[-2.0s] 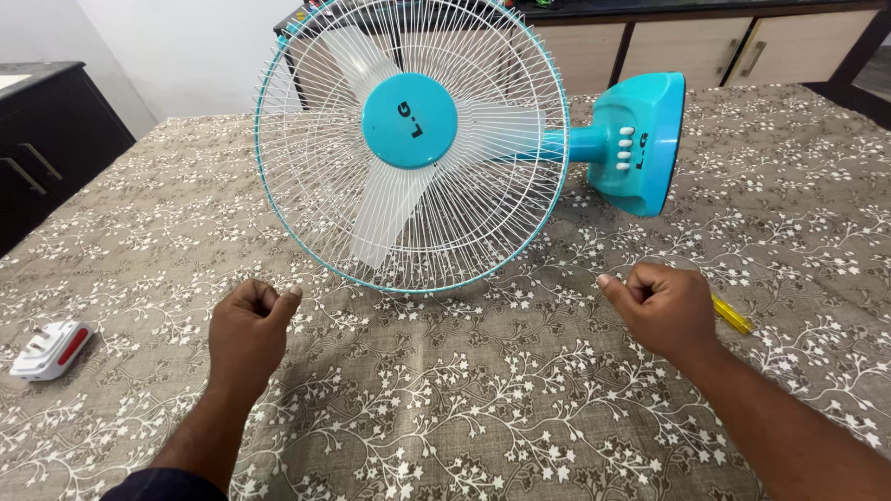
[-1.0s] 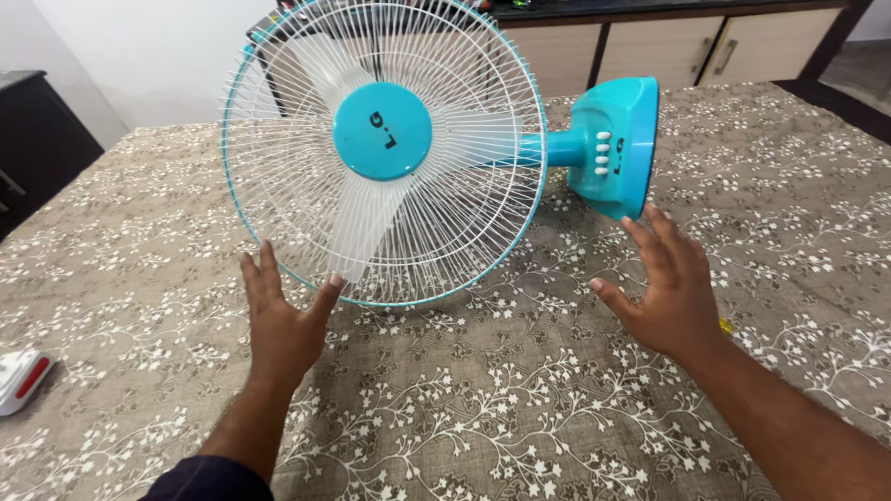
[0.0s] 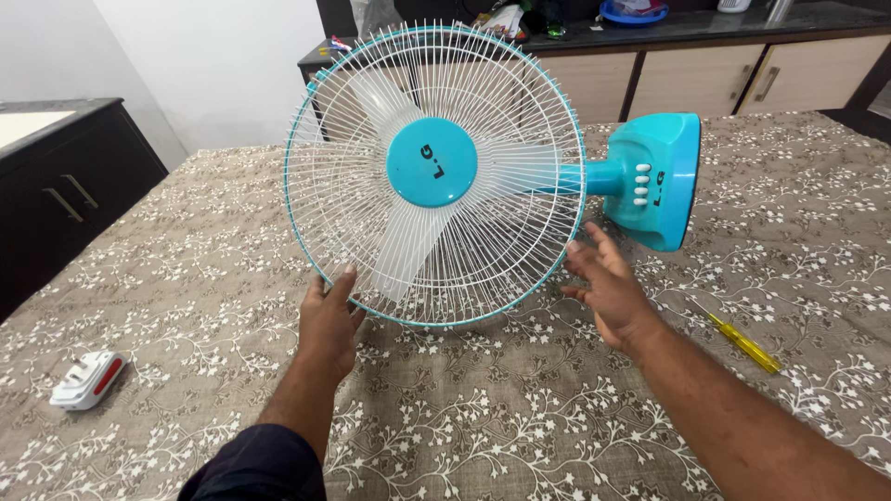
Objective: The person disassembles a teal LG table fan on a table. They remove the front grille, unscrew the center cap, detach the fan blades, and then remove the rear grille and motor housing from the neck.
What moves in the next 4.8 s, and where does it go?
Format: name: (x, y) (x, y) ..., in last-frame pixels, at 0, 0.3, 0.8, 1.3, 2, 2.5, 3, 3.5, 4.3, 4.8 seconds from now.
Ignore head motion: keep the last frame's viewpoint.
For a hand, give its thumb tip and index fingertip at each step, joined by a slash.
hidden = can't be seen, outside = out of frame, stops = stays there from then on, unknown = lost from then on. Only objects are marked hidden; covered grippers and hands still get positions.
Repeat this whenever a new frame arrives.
white wire front grille: (433, 167) (434, 169) (449, 167) (450, 169) (450, 170) stops
round teal LG center cap: (432, 163) (434, 163) (455, 162) (457, 164) stops
left hand: (352, 274)/(320, 280) (348, 275)/(321, 277) (357, 269)/(328, 279) (339, 258)/(308, 253) (349, 256)/(325, 255) (361, 268)/(332, 262) (359, 265)/(314, 264) (333, 298)/(346, 302) (369, 318)/(362, 294) (392, 328)/(353, 295)
right hand: (570, 247)/(588, 228) (562, 248)/(586, 227) (581, 238)/(591, 228) (592, 222)/(578, 228) (573, 237)/(585, 229) (565, 252)/(586, 234) (558, 257)/(598, 236) (489, 329)/(489, 295) (458, 335)/(425, 322) (436, 332)/(425, 323)

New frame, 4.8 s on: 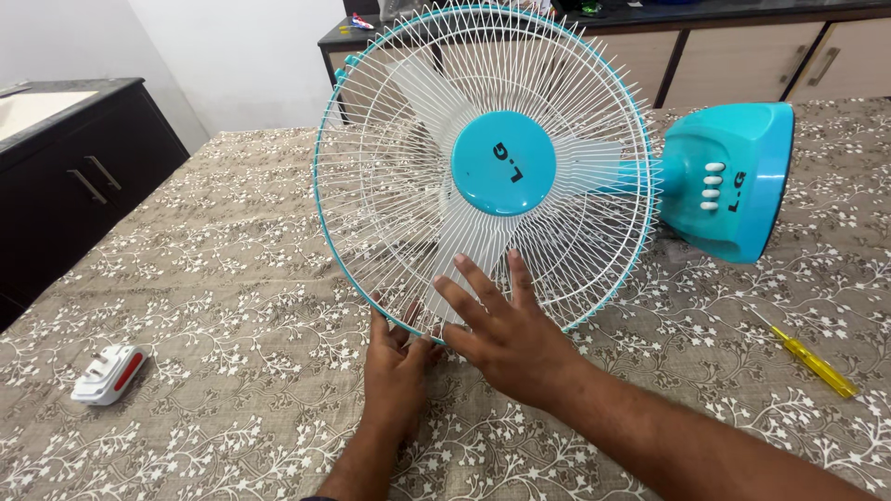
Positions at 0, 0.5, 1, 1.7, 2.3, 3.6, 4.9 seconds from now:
white wire front grille: (496, 168) (486, 181) (485, 188) (569, 158) (582, 187) (630, 196) (586, 484)
round teal LG center cap: (503, 163) (500, 173) (499, 175) (603, 141) (611, 182) (616, 250) outside
left hand: (425, 333)/(382, 294) (379, 327)/(371, 305) (329, 311)/(359, 320) (365, 266)/(393, 282) (398, 293)/(425, 290) (315, 275)/(374, 291) (341, 388)/(359, 381)
right hand: (475, 341)/(462, 331) (487, 366)/(475, 354) (489, 404)/(482, 364) (743, 256)/(690, 258) (765, 285)/(720, 285) outside (889, 497)/(879, 475)

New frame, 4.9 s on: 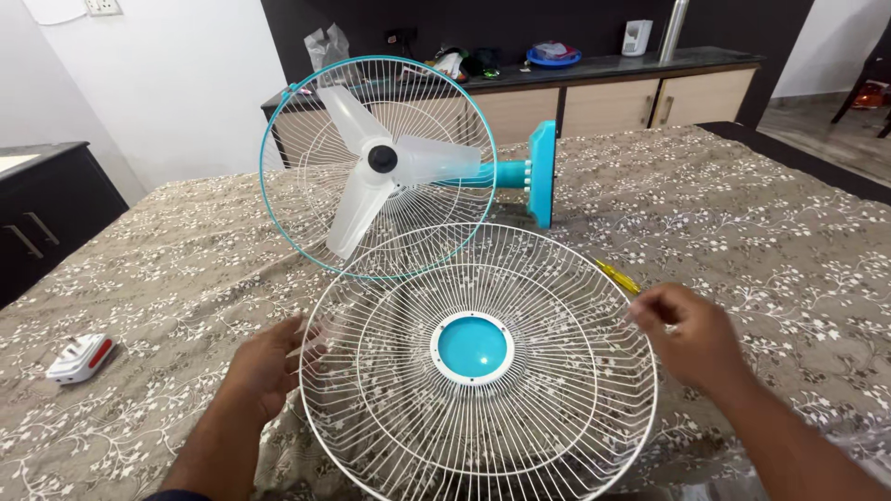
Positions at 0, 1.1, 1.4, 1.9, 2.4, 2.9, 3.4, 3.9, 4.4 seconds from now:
white wire front grille: (473, 355) (480, 339) (480, 339) (477, 343) (476, 344) (475, 341) (475, 334) stops
round teal LG center cap: (472, 347) (469, 305) stops
yellow screwdriver: (617, 277) (621, 252) (590, 182) (531, 253) (513, 282) (513, 284) (499, 290) (499, 296) (502, 304)
left hand: (292, 322)/(307, 323) (456, 329)/(464, 290) (467, 323)/(474, 288) (469, 310)/(474, 299) (470, 314)/(473, 299) (469, 310)/(473, 298) (493, 280)/(511, 264) (509, 307)/(485, 294) (504, 307)/(508, 292)
right hand: (632, 312)/(637, 311) (626, 263)/(629, 247) (605, 201)/(602, 187) (524, 246)/(518, 254) (501, 284)/(502, 285) (502, 289)/(501, 287) (495, 311)/(491, 305) (493, 313)/(493, 303) (493, 318)/(498, 324)

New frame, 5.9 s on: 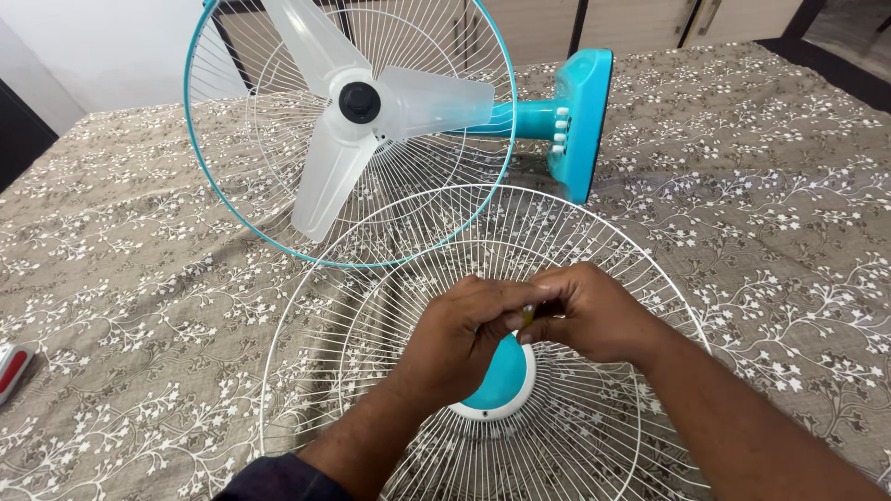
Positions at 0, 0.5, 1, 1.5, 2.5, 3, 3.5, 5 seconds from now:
yellow screwdriver: (526, 316) (532, 295) (525, 301) (524, 296) (524, 296) (526, 295) (527, 300) (551, 266)
left hand: (523, 314)/(545, 288) (500, 305)/(484, 274) (483, 339)/(479, 306) (484, 344)/(480, 301) (485, 349)/(478, 303) (514, 336)/(518, 325) (515, 347)/(515, 336) (514, 337)/(518, 334)
right hand: (519, 339)/(509, 322) (519, 318)/(520, 270) (523, 293)/(510, 261) (525, 291)/(513, 266) (529, 284)/(506, 255) (524, 295)/(510, 270) (520, 295)/(510, 269) (564, 244)/(564, 219)

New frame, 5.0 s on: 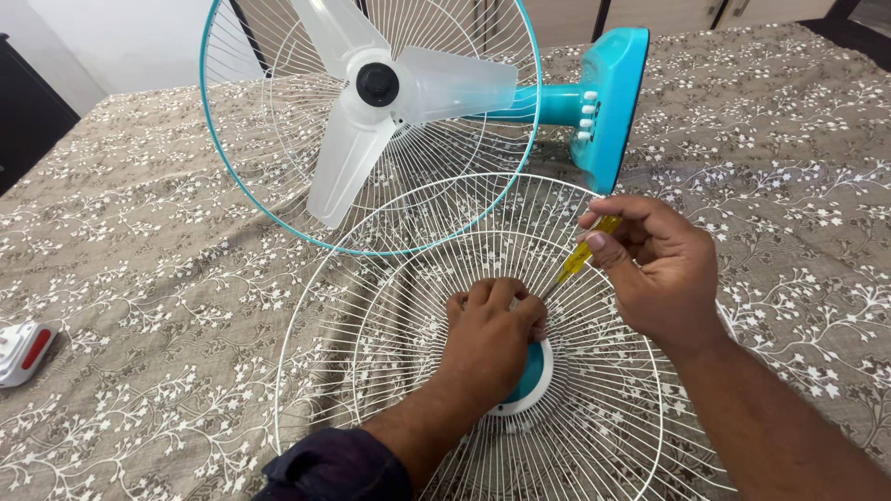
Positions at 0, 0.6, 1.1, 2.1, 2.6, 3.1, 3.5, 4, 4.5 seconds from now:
yellow screwdriver: (576, 259) (551, 268) (475, 281) (470, 292) (461, 293) (463, 298) (456, 298) stops
left hand: (534, 331)/(537, 328) (461, 357)/(473, 305) (454, 311)/(460, 303) (452, 301)/(460, 293) (463, 313)/(475, 303) (476, 325)/(456, 309) (462, 323)/(469, 312) (479, 331)/(469, 296) (472, 321)/(461, 303)
right hand: (592, 237)/(592, 210) (562, 231)/(555, 199) (473, 268)/(468, 238) (461, 298)/(461, 265) (467, 298)/(443, 260) (460, 294)/(451, 272) (463, 301)/(439, 281) (447, 306)/(433, 270) (467, 298)/(433, 266)

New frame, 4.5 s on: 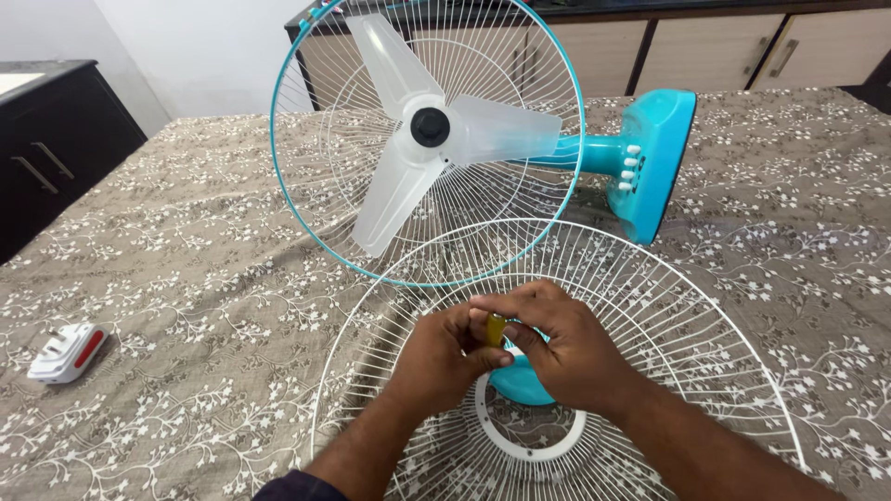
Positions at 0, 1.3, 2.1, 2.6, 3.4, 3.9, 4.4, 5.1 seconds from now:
round teal LG center cap: (526, 373) (526, 373) (526, 373) (526, 373) (526, 373) (500, 361) (505, 378) (508, 381)
left hand: (509, 359)/(499, 340) (500, 354)/(501, 345) (517, 375)/(501, 347) (506, 365)/(503, 348) (489, 380)/(480, 370) (485, 373)/(479, 363) (483, 367)/(478, 359) (489, 359)/(482, 353)
right hand: (508, 336)/(477, 302) (512, 338)/(486, 303) (492, 348)/(479, 308) (495, 343)/(488, 304) (531, 367)/(519, 364) (533, 420)/(522, 416) (533, 439)/(527, 433) (534, 447)/(533, 439)

